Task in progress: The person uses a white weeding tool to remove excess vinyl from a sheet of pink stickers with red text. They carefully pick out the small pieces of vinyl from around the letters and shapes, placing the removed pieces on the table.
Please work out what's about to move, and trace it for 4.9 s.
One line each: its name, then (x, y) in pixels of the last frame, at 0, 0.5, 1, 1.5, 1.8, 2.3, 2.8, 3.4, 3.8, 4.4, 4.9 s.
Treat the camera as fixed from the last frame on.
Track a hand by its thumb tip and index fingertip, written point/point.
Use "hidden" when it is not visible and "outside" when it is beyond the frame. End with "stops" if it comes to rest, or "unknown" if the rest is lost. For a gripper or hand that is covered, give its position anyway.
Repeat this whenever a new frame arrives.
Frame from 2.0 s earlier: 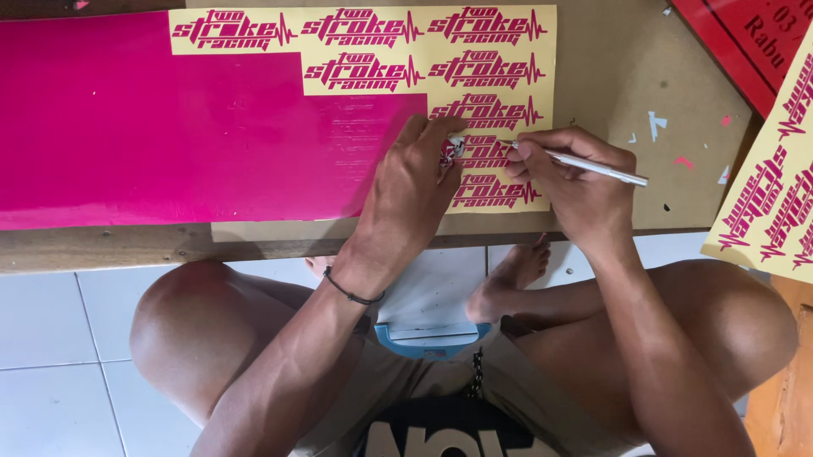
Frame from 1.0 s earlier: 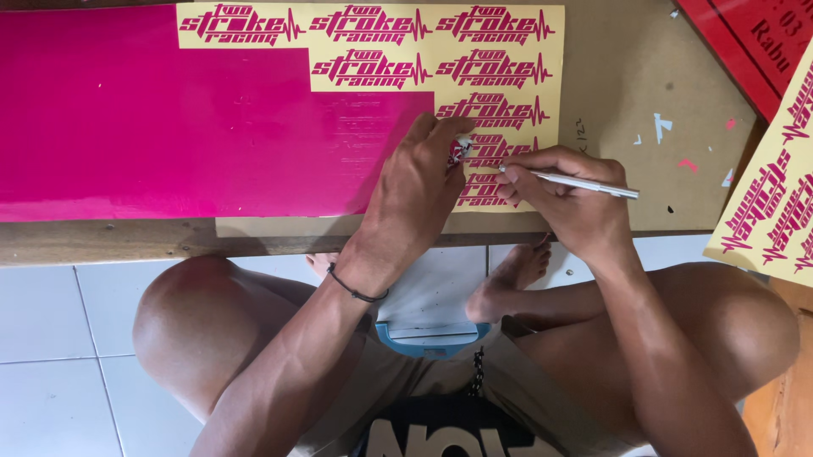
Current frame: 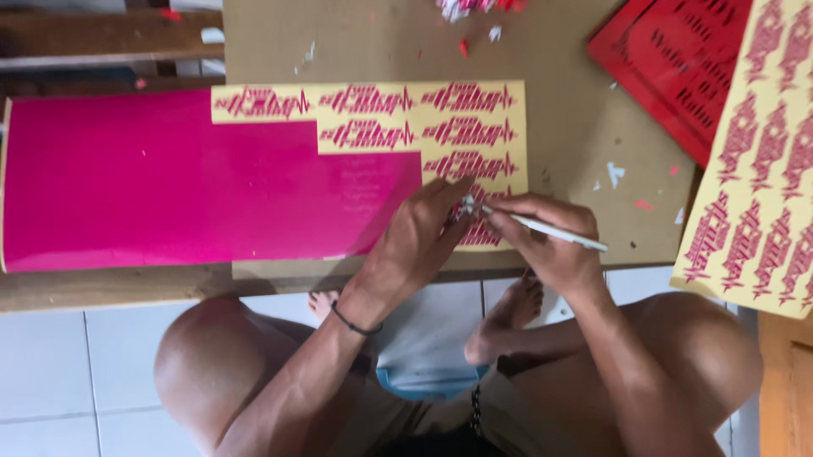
white weeding tool: (542, 227) (603, 232) (588, 241) (569, 216) (555, 229) (527, 230) (522, 215) (554, 206) (535, 205) (539, 210) (503, 218)
pink vinyl sticker sheet: (267, 174) (267, 174) (267, 174) (267, 174) (309, 168) (285, 170) stops
small wad of vinyl scraps: (465, 206) (462, 116) hidden hidden hidden hidden hidden hidden hidden hidden hidden
bunch of peeled pink and white vinyl strips: hidden hidden hidden hidden hidden hidden hidden hidden hidden (431, 222) (414, 220)
left hand: (472, 221)/(482, 184) (486, 114)/(476, 101) outside (368, 188)/(341, 124) (421, 231)/(394, 158) (410, 225)/(424, 193) (424, 221)/(432, 191) (430, 224)/(441, 209) (441, 209)/(447, 205) (423, 222)/(425, 219) (429, 229)/(416, 221)
right hand: (490, 215)/(490, 203) (565, 206)/(553, 199) (550, 214)/(544, 202) (533, 193)/(540, 178) (524, 199)/(521, 184) (481, 220)/(476, 218) (481, 207)/(475, 207) (525, 186)/(510, 190) (488, 221)/(498, 178) (498, 206)/(501, 178) (474, 197)/(461, 186)

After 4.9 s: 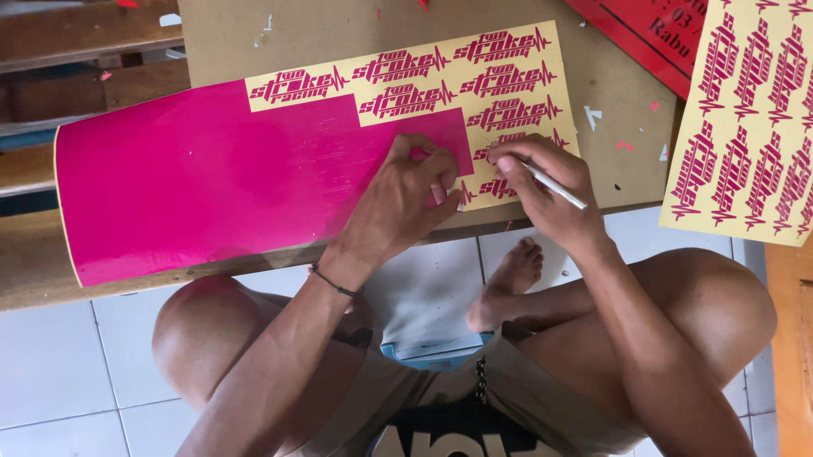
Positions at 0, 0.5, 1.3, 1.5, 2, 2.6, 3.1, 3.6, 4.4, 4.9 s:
bunch of peeled pink and white vinyl strips: (445, 194) (437, 191) (429, 187) (421, 186) (408, 181) (404, 188) (395, 180) (400, 190) (381, 185) (374, 181)
left hand: (460, 202)/(447, 194) (436, 199)/(446, 185) (445, 198)/(433, 180) (434, 197)/(429, 178) (413, 193)/(415, 178) (399, 191)/(412, 174) (417, 176)/(416, 178) (400, 166)/(398, 178) (405, 208)/(397, 178) (385, 189)/(385, 170)

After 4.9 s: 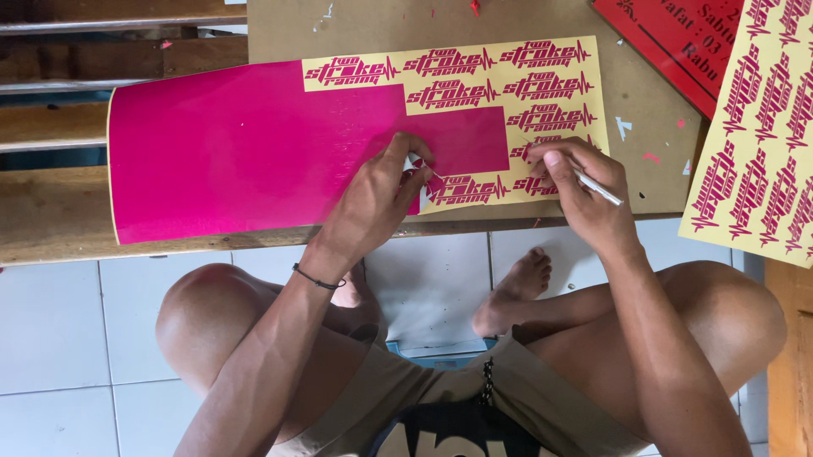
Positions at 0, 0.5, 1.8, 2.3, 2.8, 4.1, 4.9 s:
white weeding tool: (578, 175) (535, 192) (520, 186) (521, 186) (551, 166) (580, 156) (584, 154)
bunch of peeled pink and white vinyl strips: (417, 168) (418, 165) (402, 170) (395, 188) (389, 200) hidden hidden
left hand: (427, 176)/(429, 158) (429, 174)/(435, 153) (413, 164)/(422, 159) (430, 191)/(423, 190) (370, 129)/(421, 203) (486, 144)/(503, 141) (498, 140)/(510, 133)
right hand: (554, 156)/(532, 155) (508, 178)/(487, 162) (496, 173)/(479, 168) (499, 173)/(483, 167) (530, 147)/(502, 147) (546, 147)/(537, 147) (551, 141)/(543, 145)

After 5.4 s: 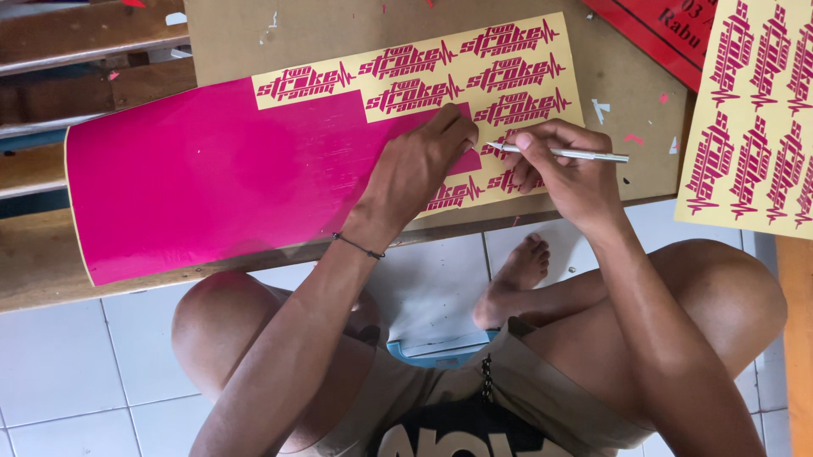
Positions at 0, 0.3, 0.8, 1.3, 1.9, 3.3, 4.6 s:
white weeding tool: (556, 152) (554, 152) (554, 152) (553, 152) (552, 157) (552, 157) (502, 163)
bunch of peeled pink and white vinyl strips: hidden (461, 150) (450, 151) (436, 148) (426, 148) (410, 150) (383, 154)
left hand: (466, 141)/(471, 142) (463, 149)/(471, 144) (477, 158)/(460, 147) (442, 149)/(455, 131) (443, 143)/(447, 145) (433, 158)/(420, 142) (382, 135)/(381, 142)
right hand: (524, 140)/(513, 142) (522, 142)/(510, 144) (521, 143)/(508, 144) (522, 143)/(509, 143) (519, 148)/(508, 149) (519, 150)/(507, 150) (465, 157)/(453, 154)

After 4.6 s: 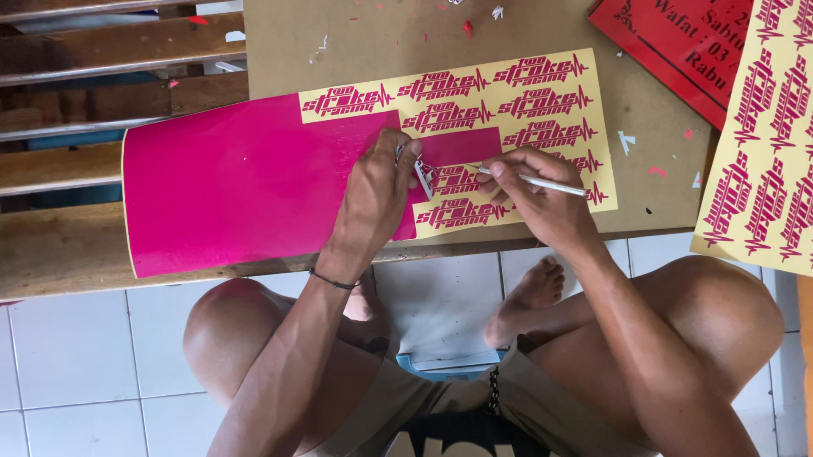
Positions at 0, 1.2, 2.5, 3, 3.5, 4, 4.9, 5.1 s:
white weeding tool: (530, 180) (528, 181) (528, 181) (530, 182) (610, 148) (571, 176) stops
bunch of peeled pink and white vinyl strips: (417, 165) (404, 178) (404, 163) (397, 163) (416, 181) (435, 174) hidden hidden
left hand: (418, 147)/(415, 154) (387, 155)/(401, 165) (399, 163)/(412, 161) (413, 150)/(416, 163) (432, 159)/(446, 163) (432, 153)/(463, 141) (484, 148)/(486, 146) (476, 141)/(478, 135)
right hand: (494, 173)/(483, 169) (492, 177)/(481, 172) (493, 178)/(483, 172) (495, 176)/(482, 170) (577, 127)/(561, 123) (537, 169)/(526, 164) (540, 160)/(529, 157) (541, 160)/(529, 158)

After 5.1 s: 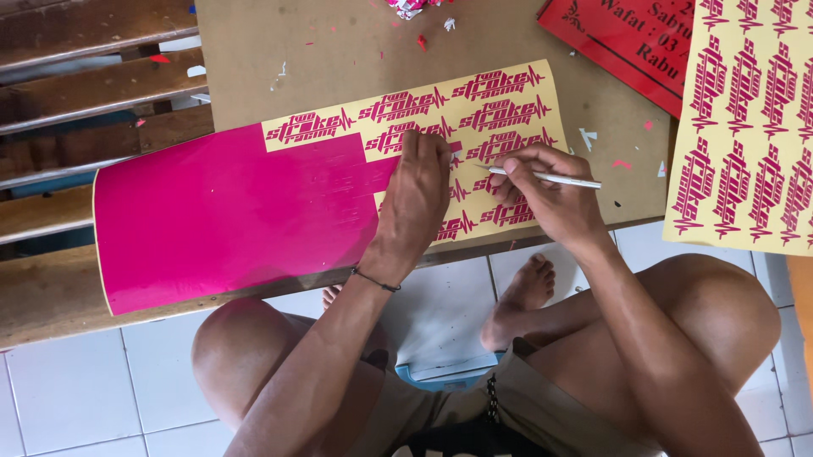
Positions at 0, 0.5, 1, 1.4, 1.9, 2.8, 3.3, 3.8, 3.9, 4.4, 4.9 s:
white weeding tool: (541, 176) (542, 174) (540, 176) (541, 176) (540, 175) (541, 176) (541, 175) (540, 174) (541, 174) (540, 175) (521, 187)
bunch of peeled pink and white vinyl strips: hidden (442, 151) (422, 162) (414, 155) (425, 156) (414, 152) (404, 155) (406, 166) (405, 167) (399, 166) (384, 159)
left hand: (442, 153)/(444, 147) (425, 153)/(431, 143) (446, 154)/(434, 146) (420, 146)/(425, 137) (437, 151)/(444, 142) (417, 145)/(427, 144) (419, 153)/(413, 148) (390, 154)/(404, 152) (388, 147)/(401, 150) (389, 143)/(397, 147) (394, 159)/(398, 142)
right hand: (506, 166)/(496, 165) (508, 164)/(497, 164) (506, 165)/(494, 165) (506, 167)/(496, 166) (505, 167)/(497, 165) (506, 167)/(495, 164) (506, 166)/(495, 165) (508, 168)/(494, 164) (506, 168)/(494, 165) (508, 168)/(496, 165) (489, 179)/(482, 167)

